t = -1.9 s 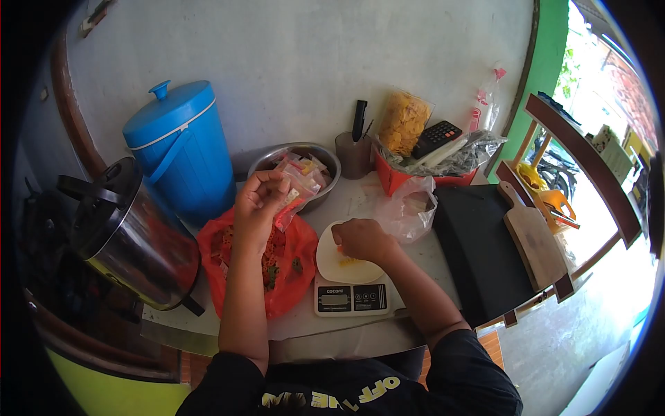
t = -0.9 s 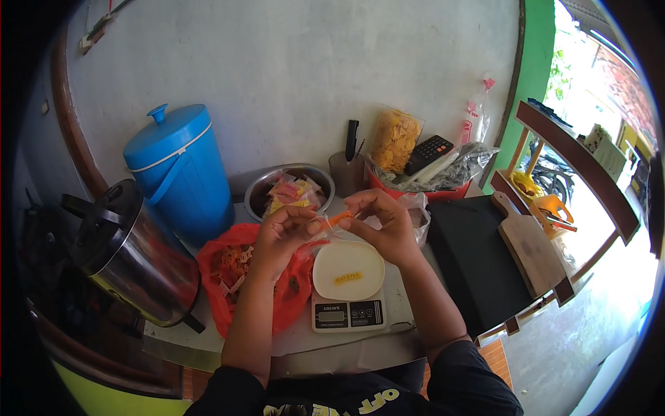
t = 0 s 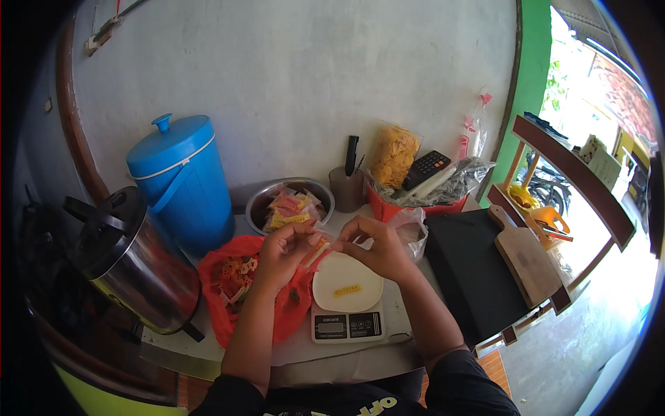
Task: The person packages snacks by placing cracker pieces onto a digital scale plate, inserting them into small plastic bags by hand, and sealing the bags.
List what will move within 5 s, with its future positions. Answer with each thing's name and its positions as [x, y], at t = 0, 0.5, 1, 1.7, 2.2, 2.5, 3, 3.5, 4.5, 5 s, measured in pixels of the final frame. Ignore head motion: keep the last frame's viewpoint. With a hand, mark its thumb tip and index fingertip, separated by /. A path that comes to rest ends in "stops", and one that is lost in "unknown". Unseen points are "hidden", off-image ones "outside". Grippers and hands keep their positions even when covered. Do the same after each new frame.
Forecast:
small clear zip bag: [315, 253] [283, 234] [320, 247] [340, 254] [332, 273] [330, 275] [331, 277] [327, 277] stops
orange cracker stick: [314, 255] [281, 237] [317, 255] [334, 261] [329, 278] [329, 280] [328, 282] [325, 280] stops
yellow cracker stick: [347, 290] [352, 258] [359, 216] [357, 234] [341, 259] [340, 261] [335, 263] stops
left hand: [313, 237]/[312, 231] [280, 220]/[274, 211] [317, 242]/[311, 228] [332, 247]/[329, 229] [324, 262]/[321, 249] [326, 264]/[320, 250] stops
right hand: [339, 247]/[342, 238] [349, 298]/[338, 285] [369, 220]/[377, 205] [364, 232]/[369, 215] [351, 258]/[352, 240] [350, 262]/[348, 248] [347, 265]/[343, 252] [343, 266]/[342, 254] stops

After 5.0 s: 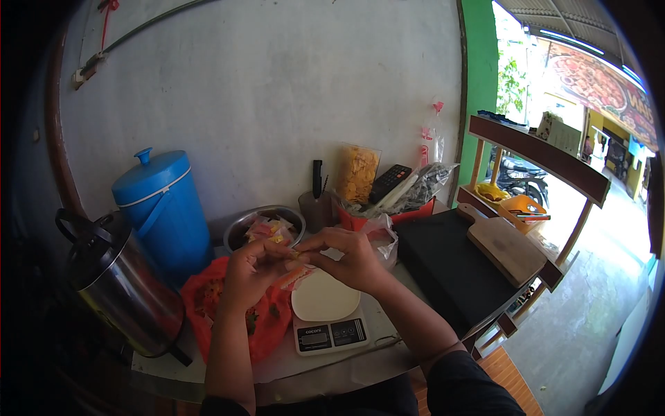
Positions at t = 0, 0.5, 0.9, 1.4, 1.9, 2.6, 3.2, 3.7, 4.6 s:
small clear zip bag: [292, 272] [292, 272] [292, 271] [287, 268] [279, 263] [291, 258] [296, 261] [300, 276] hidden
orange cracker stick: [291, 277] [291, 276] [291, 274] [285, 273] [277, 267] [289, 263] [295, 264] [297, 279] hidden
yellow cracker stick: [294, 255] [294, 255] [293, 253] [291, 250] [288, 255] [284, 261] [290, 265] [293, 278] hidden
left hand: [291, 264]/[286, 254] [291, 264]/[286, 254] [291, 262]/[287, 254] [286, 256]/[282, 247] [280, 250]/[278, 242] [283, 247]/[280, 246] [293, 250]/[288, 251] [253, 250]/[251, 237] [210, 238]/[207, 224]
right hand: [306, 260]/[302, 247] [306, 259]/[302, 246] [306, 258]/[303, 245] [302, 255]/[303, 241] [295, 271]/[292, 252] [308, 249]/[310, 219] [302, 253]/[304, 245] [303, 263]/[305, 259] [380, 256]/[382, 247]

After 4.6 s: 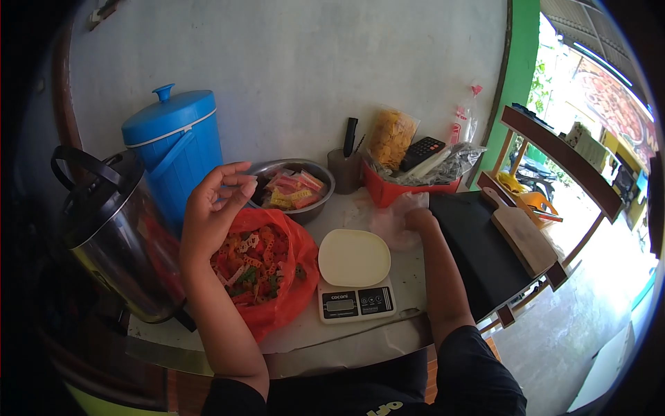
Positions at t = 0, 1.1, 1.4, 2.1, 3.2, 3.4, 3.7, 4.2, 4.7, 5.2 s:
small clear zip bag: hidden [376, 161] [345, 175] [312, 217] [207, 217] [208, 218] [211, 217] [217, 217] stops
green cracker stick: hidden hidden hidden hidden hidden hidden [306, 229] [342, 244] [353, 261] [353, 261]
white cracker stick: hidden hidden hidden hidden hidden [250, 265] [315, 222] [348, 235] hidden hidden
left hand: [253, 183]/[247, 167] [342, 204]/[330, 180] [324, 188]/[319, 186] [308, 202]/[303, 195] [205, 204]/[193, 196] [205, 204]/[193, 198] [209, 203]/[197, 197] [213, 203]/[201, 196] stops
right hand: [405, 226]/[407, 217] [391, 166]/[396, 164] [361, 189]/[361, 179] [334, 210]/[335, 191] [245, 276]/[238, 270] [254, 270]/[249, 262] [312, 234]/[312, 221] [350, 248]/[348, 233] [264, 269]/[255, 266] [263, 266]/[250, 264]

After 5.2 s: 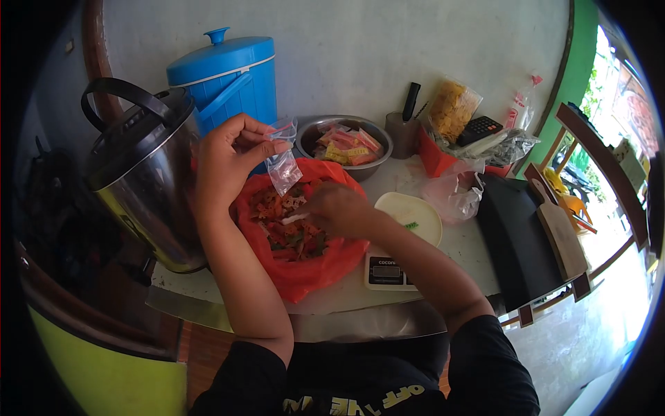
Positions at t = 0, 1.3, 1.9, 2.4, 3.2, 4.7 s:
small clear zip bag: [282, 159] [278, 161] [288, 160] [314, 154] [397, 183] [390, 194]
orange cracker stick: hidden hidden [379, 207] [404, 223] stops
red cracker stick: hidden hidden hidden hidden [415, 213] [425, 181]
left hand: [281, 142]/[267, 134] [278, 140]/[265, 133] [289, 142]/[275, 135] [317, 135]/[304, 126] [404, 164]/[399, 158] [404, 178]/[398, 167]
right hand: [314, 220]/[300, 217] [334, 205]/[317, 188] [388, 205]/[380, 192] [328, 227]/[320, 215] [437, 197]/[434, 187] [440, 174]/[433, 166]

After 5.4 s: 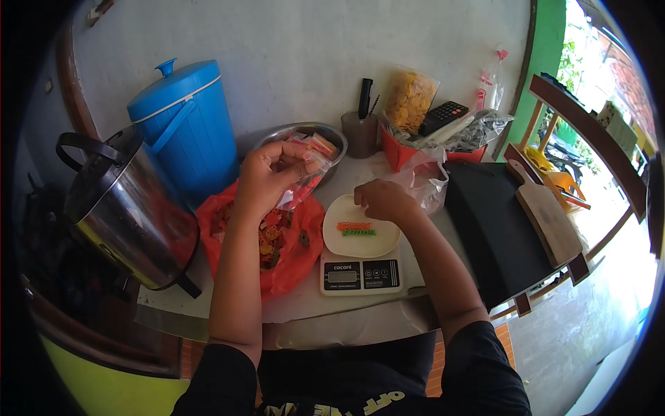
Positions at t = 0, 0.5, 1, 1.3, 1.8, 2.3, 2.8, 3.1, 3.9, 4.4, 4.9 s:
small clear zip bag: [302, 185] [308, 185] [316, 188] [304, 179] [298, 177] [311, 184] [315, 191] [318, 182] [316, 176] [296, 173] [323, 181]
green cracker stick: [359, 232] [359, 232] [359, 232] [359, 232] [359, 232] [359, 232] [359, 232] [359, 232] [359, 232] [354, 229] [360, 147]
white cracker stick: [359, 210] [342, 165] [326, 184] [302, 184] [296, 181] [307, 189] [309, 198] hidden hidden hidden hidden
orange cracker stick: [354, 226] [354, 226] [354, 226] [354, 226] [353, 223] [342, 167] [335, 179] [321, 184] [316, 178] [296, 170] [320, 184]
red cracker stick: [303, 191] [305, 196] [308, 204] [303, 199] [295, 191] [309, 198] [315, 203] hidden hidden [294, 185] [319, 194]
left hand: [314, 163]/[306, 159] [320, 172]/[310, 161] [327, 176]/[322, 169] [312, 163]/[306, 159] [308, 160]/[301, 156] [318, 169]/[313, 161] [330, 173]/[325, 167] [325, 168]/[322, 163] [317, 154]/[317, 156] [304, 147]/[298, 141] [326, 165]/[319, 150]
right hand: [371, 206]/[363, 203] [360, 174]/[355, 160] [351, 177]/[345, 161] [355, 181]/[349, 171] [367, 227]/[359, 216] [362, 174]/[363, 157] [354, 174]/[352, 153] [348, 182]/[341, 155] [354, 170]/[350, 149] [367, 232]/[354, 222] [366, 148]/[368, 127]

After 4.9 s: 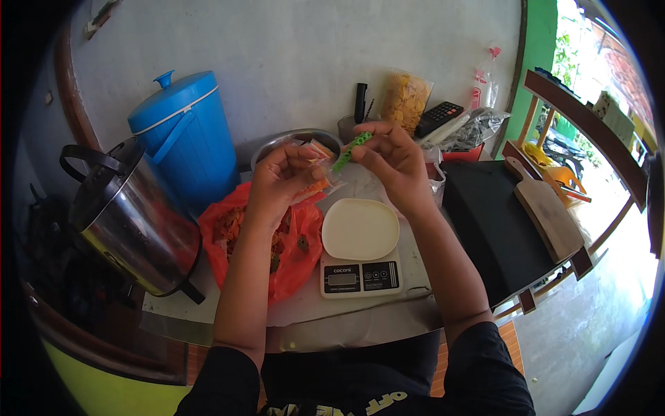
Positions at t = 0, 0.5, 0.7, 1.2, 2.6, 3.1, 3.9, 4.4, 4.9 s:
small clear zip bag: [317, 185] [315, 185] [312, 187] [318, 185] [331, 186] [330, 190] [292, 153] stops
green cracker stick: [351, 151] [341, 156] [323, 171] hidden [320, 192] [320, 197] [298, 133] hidden hidden
orange cracker stick: [314, 188] [312, 187] [308, 190] hidden [330, 192] [330, 197] [298, 139] hidden hidden
red cracker stick: [313, 199] [315, 199] [313, 200] hidden [343, 193] [343, 197] [298, 149] hidden hidden
left hand: [320, 170]/[313, 156] [318, 164]/[314, 157] [318, 162]/[316, 158] [318, 156]/[318, 157] [329, 167]/[325, 170] [331, 169]/[325, 174] [244, 132]/[250, 128] [246, 134]/[251, 126] [249, 134]/[255, 126]
right hand: [357, 152]/[358, 131] [347, 158]/[349, 144] [337, 169]/[339, 155] [329, 189]/[328, 171] [343, 170]/[352, 128] [341, 173]/[347, 147] [356, 166]/[353, 156] [415, 196]/[414, 184] [426, 176]/[425, 166]

